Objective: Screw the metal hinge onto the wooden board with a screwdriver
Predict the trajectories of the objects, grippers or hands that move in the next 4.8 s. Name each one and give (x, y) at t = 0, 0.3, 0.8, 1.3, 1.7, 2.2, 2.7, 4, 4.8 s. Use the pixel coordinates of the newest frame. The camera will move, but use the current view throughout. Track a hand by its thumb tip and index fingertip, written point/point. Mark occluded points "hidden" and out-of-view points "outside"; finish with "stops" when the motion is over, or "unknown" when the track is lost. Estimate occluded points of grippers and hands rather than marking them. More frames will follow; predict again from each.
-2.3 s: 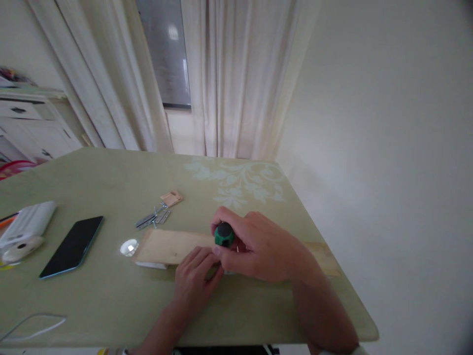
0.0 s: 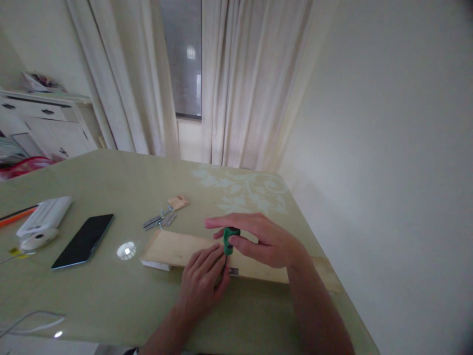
green-handled screwdriver: (230, 242) (232, 239) (229, 240) (231, 231) (236, 212) (249, 211) (326, 248) hidden (245, 207)
long wooden board: (238, 260) (239, 260) (238, 259) (240, 251) (239, 231) (239, 229) (232, 230) (234, 233) (235, 233)
small metal hinge: (233, 271) (233, 271) (233, 269) (235, 260) (239, 238) (238, 242) hidden hidden (236, 243)
white support block: hidden hidden hidden hidden (321, 265) (321, 265) (307, 262) (304, 252) (294, 222)
white support block: (156, 265) (156, 265) (156, 265) (166, 249) (175, 237) stops
left hand: (225, 264)/(231, 259) (225, 264)/(231, 258) (225, 261)/(231, 258) (229, 250)/(233, 250) (233, 234)/(237, 231) (235, 236)/(235, 234) (253, 247)/(256, 222) (254, 247)/(256, 223) (230, 245)/(233, 238)
right hand: (225, 244)/(202, 224) (227, 240)/(207, 213) (227, 233)/(210, 213) (229, 222)/(217, 208) (238, 208)/(228, 191) (252, 199)/(245, 183) (306, 244)/(308, 226) (307, 259)/(310, 229) (254, 174)/(254, 199)

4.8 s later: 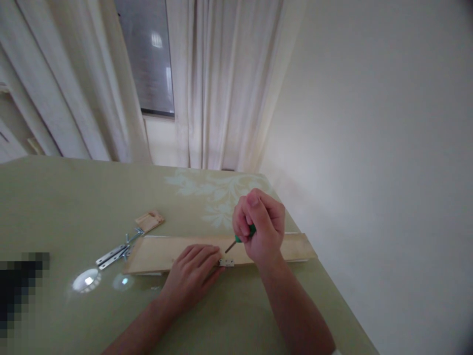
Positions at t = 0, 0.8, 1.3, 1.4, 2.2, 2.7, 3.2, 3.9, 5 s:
green-handled screwdriver: (241, 238) (230, 236) (229, 231) (227, 234) (224, 240) stops
left hand: (220, 268)/(222, 258) (220, 266)/(223, 260) (221, 266)/(224, 255) (220, 266)/(224, 256) (218, 268)/(223, 262) (219, 271)/(224, 268) stops
right hand: (249, 192)/(250, 222) (221, 204)/(227, 229) (230, 212)/(224, 227) (228, 213)/(220, 226) (224, 237)/(218, 225) (228, 229)/(219, 205) (231, 232)/(218, 211) (226, 236)/(218, 211) (228, 237)/(216, 212)

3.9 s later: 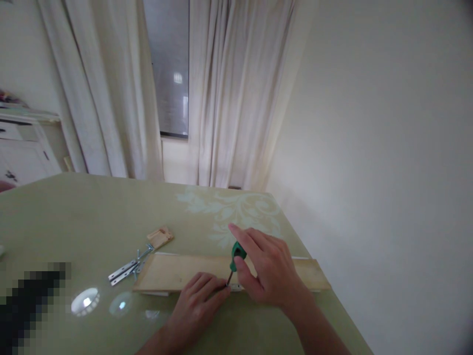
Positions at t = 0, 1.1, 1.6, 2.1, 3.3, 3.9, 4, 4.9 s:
green-handled screwdriver: (235, 261) (234, 259) (235, 263) (236, 261) (242, 260) stops
right hand: (234, 256)/(228, 230) (236, 257)/(225, 232) (236, 258)/(231, 243) (232, 249)/(235, 237) (248, 253)/(238, 227) (246, 264)/(233, 244) (237, 263)/(232, 250) (244, 262)/(233, 228)

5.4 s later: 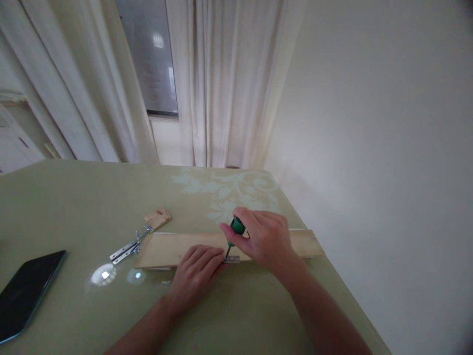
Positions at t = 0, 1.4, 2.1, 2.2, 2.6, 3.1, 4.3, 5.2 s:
right hand: (224, 227)/(235, 223) (245, 237)/(222, 212) (240, 236)/(216, 216) (231, 236)/(219, 224) (247, 231)/(231, 203) (236, 233)/(229, 205) (239, 234)/(228, 201) (227, 233)/(229, 219)

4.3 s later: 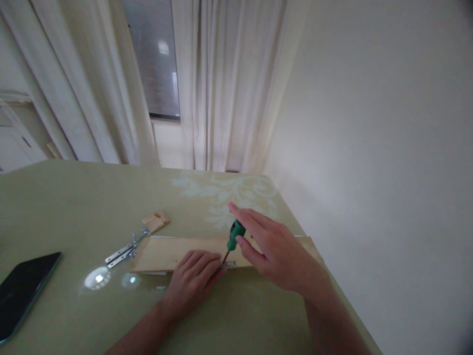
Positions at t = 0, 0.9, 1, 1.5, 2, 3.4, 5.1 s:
right hand: (236, 239)/(226, 205) (224, 238)/(227, 224) (222, 240)/(229, 226) (228, 241)/(228, 226) (230, 242)/(225, 228) (228, 244)/(220, 228) unknown

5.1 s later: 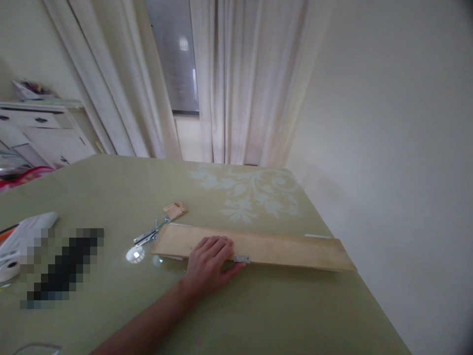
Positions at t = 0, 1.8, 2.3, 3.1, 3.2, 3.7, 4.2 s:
green-handled screwdriver: hidden (377, 289) (259, 234) (293, 224) (298, 224) (307, 228) (287, 230)
left hand: (241, 260)/(234, 252) (159, 218)/(160, 223) (156, 213)/(159, 212) (244, 253)/(248, 253) (245, 254)/(248, 255) (244, 263)/(250, 261) (245, 257)/(250, 257)

